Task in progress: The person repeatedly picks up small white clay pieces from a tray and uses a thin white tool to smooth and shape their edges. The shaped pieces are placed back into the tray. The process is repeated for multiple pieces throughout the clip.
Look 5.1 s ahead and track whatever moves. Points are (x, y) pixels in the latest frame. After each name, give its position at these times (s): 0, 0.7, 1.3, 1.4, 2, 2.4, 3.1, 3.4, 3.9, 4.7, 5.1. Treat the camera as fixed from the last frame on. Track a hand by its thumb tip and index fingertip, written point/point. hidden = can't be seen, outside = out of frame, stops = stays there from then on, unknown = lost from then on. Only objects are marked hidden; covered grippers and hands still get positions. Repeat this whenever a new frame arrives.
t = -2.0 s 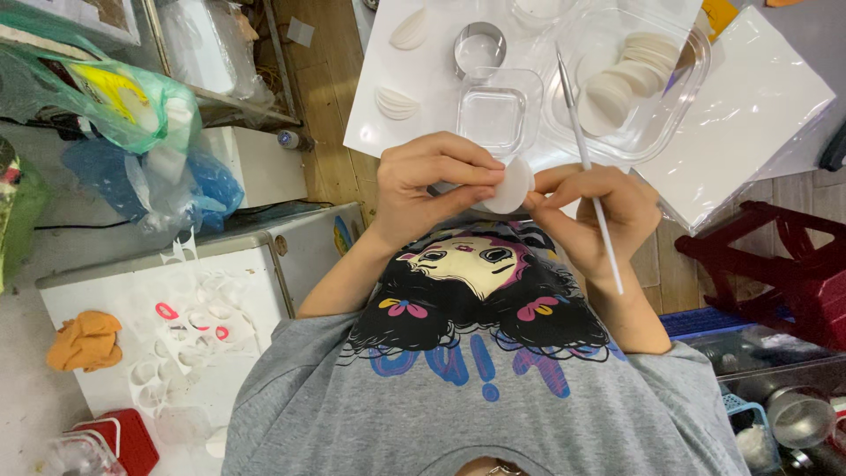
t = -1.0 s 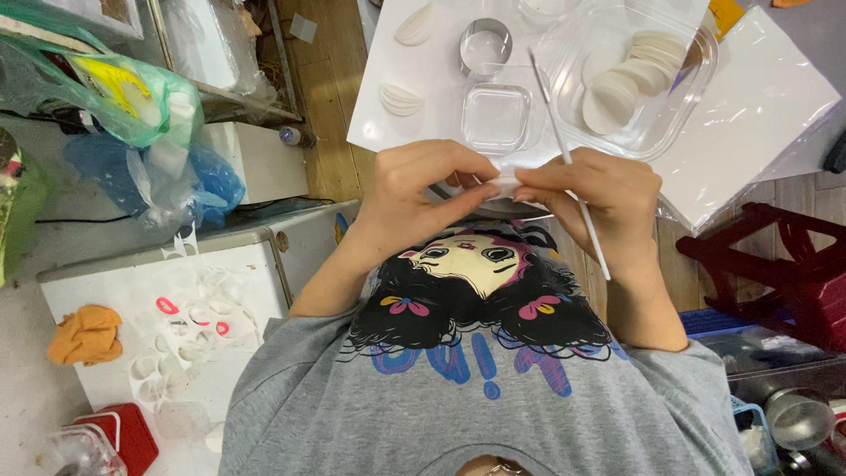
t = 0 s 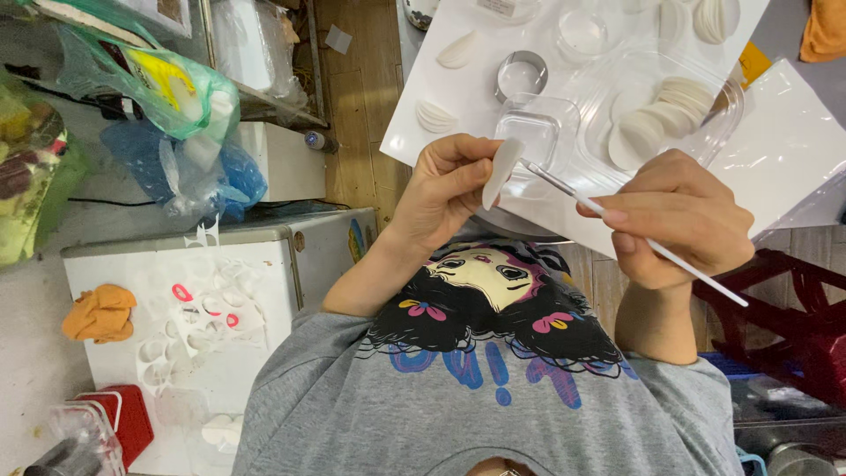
thin white brush: (632, 233) (596, 268) (632, 200) (664, 196) (674, 206) (670, 206) (663, 205) stops
white layered petal piece: (501, 173) (498, 161) (585, 230) (614, 212) (623, 209) (619, 206) (611, 205) stops
left hand: (482, 165)/(492, 151) (478, 161)/(486, 144) (553, 206)/(565, 202) (558, 117)/(569, 107) outside outside outside outside outside outside unknown
right hand: (608, 220)/(607, 204) (573, 250)/(565, 238) (594, 226)/(595, 209) (627, 215)/(629, 200) (635, 212)/(645, 200) (630, 211)/(639, 200) (621, 210)/(633, 199) stops

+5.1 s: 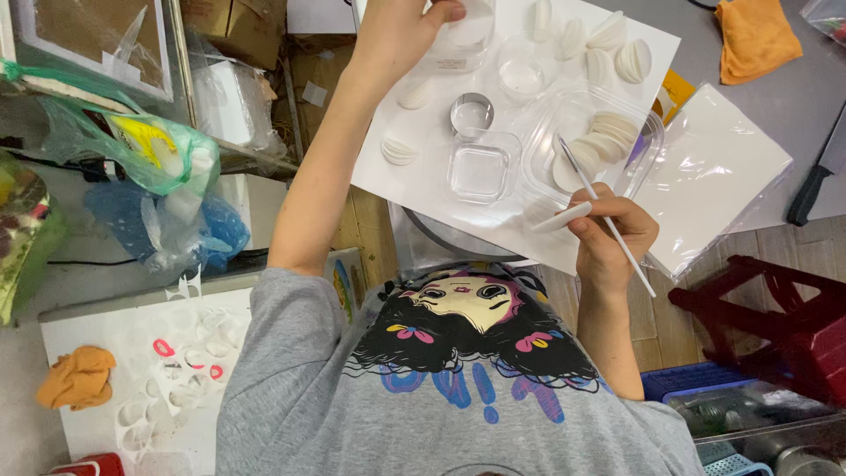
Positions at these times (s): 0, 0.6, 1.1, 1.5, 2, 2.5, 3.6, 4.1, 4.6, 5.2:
thin white brush: (605, 216) (600, 215) (598, 214) (597, 214) (589, 206) (586, 187) (580, 194) (579, 205) (568, 213) (539, 240)
white layered petal piece: (562, 217) (557, 215) (554, 213) (553, 215) (541, 213) (529, 184) (528, 168) (528, 186) (507, 218) (491, 235)
white folded half-round piece: hidden hidden hidden hidden (479, 54) (528, 152) (518, 165) (519, 189) hidden hidden
right hand: (571, 221)/(580, 209) (565, 220)/(576, 208) (563, 218)/(571, 207) (561, 218)/(571, 208) (553, 215)/(563, 201) (546, 183)/(563, 167) (535, 180)/(554, 172) (533, 191)/(551, 188) (513, 218)/(525, 210) (498, 246)/(503, 235)

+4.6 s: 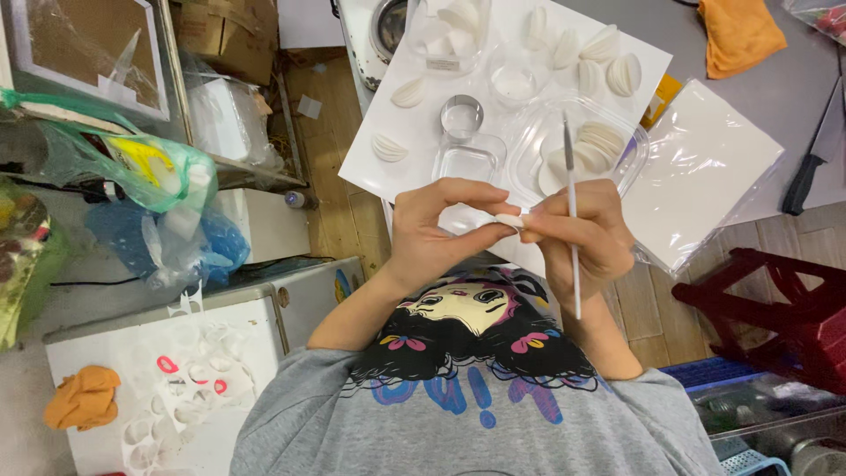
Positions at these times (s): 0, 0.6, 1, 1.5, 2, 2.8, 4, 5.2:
thin white brush: (572, 214) (545, 242) (543, 235) (521, 251) (579, 287) (616, 246) (579, 228) (566, 208)
white layered petal piece: (510, 221) (496, 238) (488, 246) (477, 283) (518, 309) (562, 221) (522, 222) (525, 235)
left hand: (509, 229)/(497, 195) (489, 239)/(485, 228) (481, 245)/(476, 229) (480, 301)/(460, 269) (493, 283)/(505, 280) (506, 253)/(509, 241) (520, 219)/(512, 202) (519, 265)/(515, 210)
right hand: (517, 221)/(528, 213) (503, 249)/(508, 238) (503, 251)/(506, 242) (495, 272)/(497, 262) (534, 294)/(536, 284) (577, 234)/(592, 229) (527, 238)/(545, 217) (531, 231)/(533, 217)

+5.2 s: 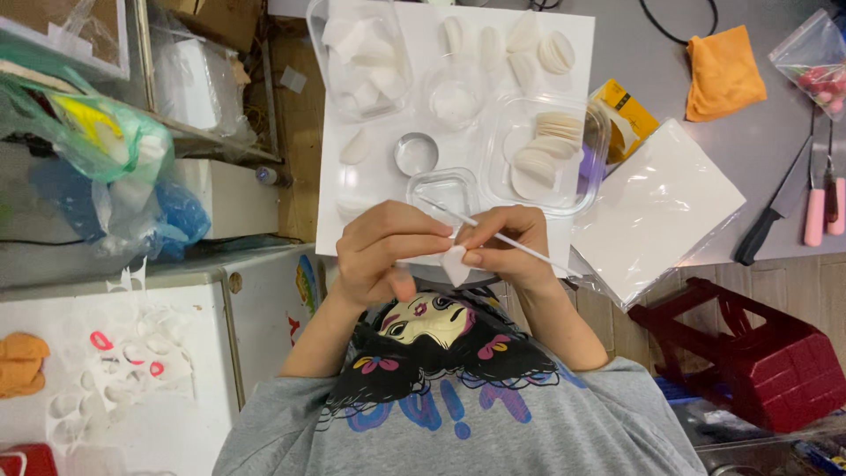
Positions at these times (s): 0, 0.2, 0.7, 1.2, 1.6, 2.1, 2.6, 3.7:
thin white brush: (502, 238) (504, 225) (483, 207) (488, 205) (501, 209) (496, 210) (501, 214) (572, 224)
white layered petal piece: (456, 264) (455, 241) (454, 233) (462, 224) (467, 228) (473, 239) (470, 234) (437, 4)
left hand: (441, 300)/(443, 244) (461, 267)/(450, 230) (449, 271)/(442, 206) (442, 274)/(432, 189) (442, 261)/(444, 207) (451, 289)/(466, 218) (462, 282)/(457, 224) (439, 31)/(419, 12)
right hand: (467, 258)/(471, 244) (467, 245)/(474, 230) (481, 257)/(481, 225) (481, 248)/(483, 221) (499, 251)/(498, 221) (497, 252)/(502, 229) (507, 252)/(500, 226) (570, 224)/(558, 220)

